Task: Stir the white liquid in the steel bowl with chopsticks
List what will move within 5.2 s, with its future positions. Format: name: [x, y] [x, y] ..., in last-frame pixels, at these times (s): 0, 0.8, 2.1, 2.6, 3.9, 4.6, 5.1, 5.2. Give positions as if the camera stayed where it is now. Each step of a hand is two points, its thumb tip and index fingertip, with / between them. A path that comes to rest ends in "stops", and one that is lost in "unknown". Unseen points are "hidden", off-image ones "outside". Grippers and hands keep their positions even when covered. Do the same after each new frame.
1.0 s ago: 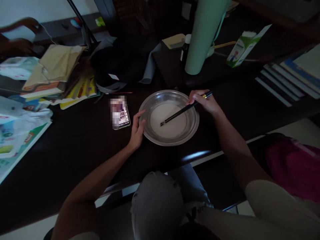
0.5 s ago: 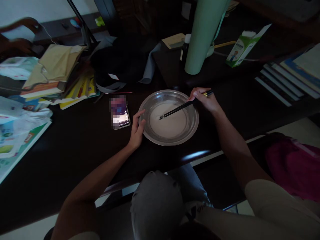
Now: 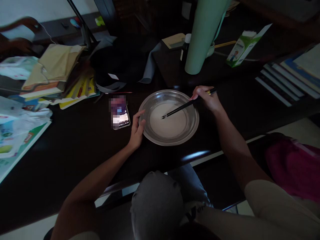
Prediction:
pair of black chopsticks: [189, 104] [186, 106] [191, 104] [191, 106] [189, 109] [191, 106] [191, 109] [186, 111]
right hand: [196, 88]/[194, 100] [194, 92]/[191, 102] [197, 88]/[195, 100] [196, 90]/[194, 101] [195, 92]/[192, 103] [196, 90]/[194, 102] [195, 92]/[193, 103] [193, 95]/[191, 105]

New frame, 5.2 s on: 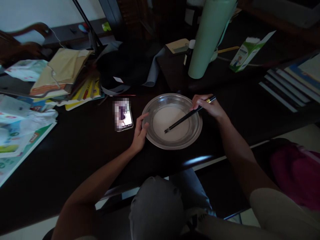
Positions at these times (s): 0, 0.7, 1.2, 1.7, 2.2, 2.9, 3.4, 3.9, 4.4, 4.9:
pair of black chopsticks: [190, 115] [196, 112] [192, 114] [190, 111] [194, 108] [190, 113] [192, 111] [195, 110] [198, 110] [199, 111]
right hand: [197, 100]/[195, 109] [201, 95]/[198, 107] [198, 99]/[196, 108] [198, 98]/[195, 107] [201, 94]/[198, 105] [197, 99]/[195, 108] [198, 96]/[196, 106] [201, 93]/[199, 104] [203, 92]/[201, 104] [204, 91]/[202, 104]

